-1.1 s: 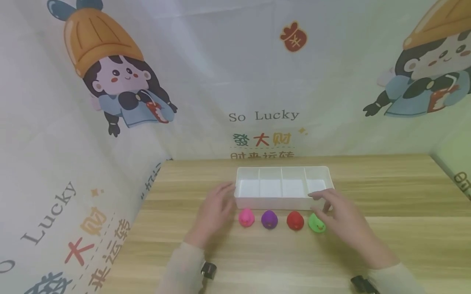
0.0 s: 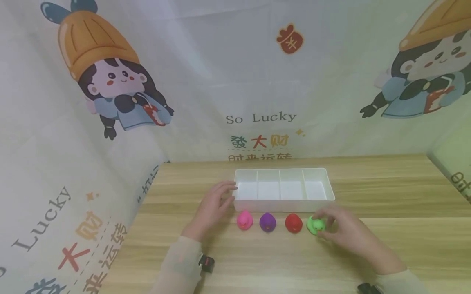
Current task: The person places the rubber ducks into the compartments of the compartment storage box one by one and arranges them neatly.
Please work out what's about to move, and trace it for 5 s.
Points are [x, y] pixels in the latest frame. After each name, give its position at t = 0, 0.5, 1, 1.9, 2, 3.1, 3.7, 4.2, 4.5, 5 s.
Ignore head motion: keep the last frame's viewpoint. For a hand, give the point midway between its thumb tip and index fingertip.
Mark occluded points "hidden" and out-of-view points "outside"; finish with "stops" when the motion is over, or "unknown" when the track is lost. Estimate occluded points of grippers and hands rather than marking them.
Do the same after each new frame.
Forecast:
green rubber duck: [316, 225] [315, 226] [316, 225] [312, 219] [312, 218] [288, 207] [276, 198] [270, 191] [266, 190] [259, 186]
right hand: [305, 221] [304, 222] [303, 221] [299, 216] [299, 215] [276, 204] [266, 196] [259, 189] [255, 188] [249, 185]

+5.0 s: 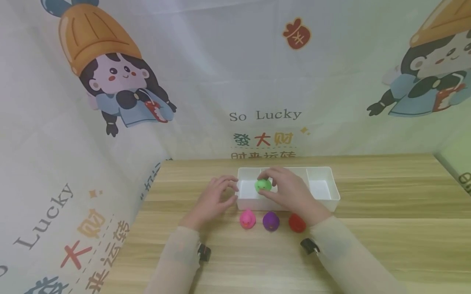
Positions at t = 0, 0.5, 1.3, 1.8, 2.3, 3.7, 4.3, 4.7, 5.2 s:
green rubber duck: [263, 185] [258, 183] [253, 183] [251, 185] [251, 187] stops
right hand: [252, 184] [247, 181] [243, 181] [241, 183] [241, 184] [239, 182] [246, 185] [254, 187] [260, 191]

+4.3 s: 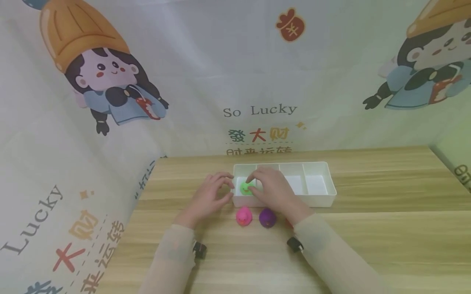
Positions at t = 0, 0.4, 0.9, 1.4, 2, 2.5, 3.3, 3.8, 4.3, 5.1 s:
right hand: [242, 182] [249, 185] [256, 188] [262, 191] [268, 196] [274, 197] [281, 204] [282, 209] [284, 214] [284, 216]

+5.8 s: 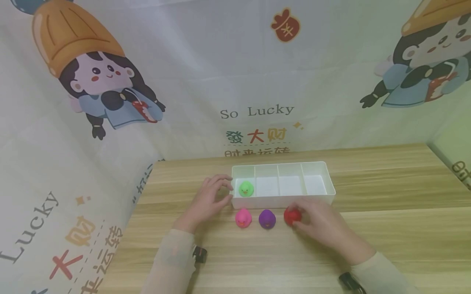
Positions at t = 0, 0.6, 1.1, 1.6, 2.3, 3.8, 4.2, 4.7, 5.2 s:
red rubber duck: [292, 216] [290, 213] [287, 210] [285, 205] [281, 198] [275, 185] [270, 183] stops
right hand: [281, 213] [278, 210] [276, 206] [274, 201] [269, 196] [264, 182] [260, 181] stops

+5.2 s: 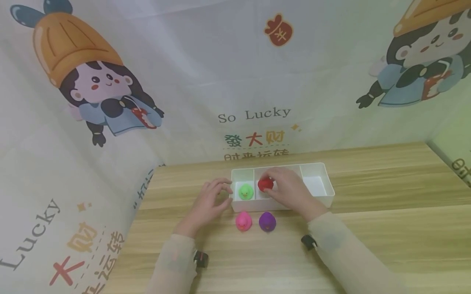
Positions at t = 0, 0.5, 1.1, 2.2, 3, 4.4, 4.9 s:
right hand: [255, 183] [256, 183] [256, 184] [256, 184] [260, 186] [261, 202] [259, 206]

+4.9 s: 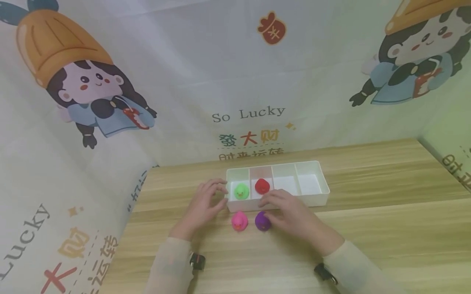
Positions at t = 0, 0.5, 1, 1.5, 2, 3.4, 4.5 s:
purple rubber duck: [263, 220] [263, 220] [262, 220] [263, 221] [263, 221] [265, 219] [268, 210]
right hand: [255, 206] [255, 210] [253, 215] [253, 218] [254, 218] [255, 217] [260, 209]

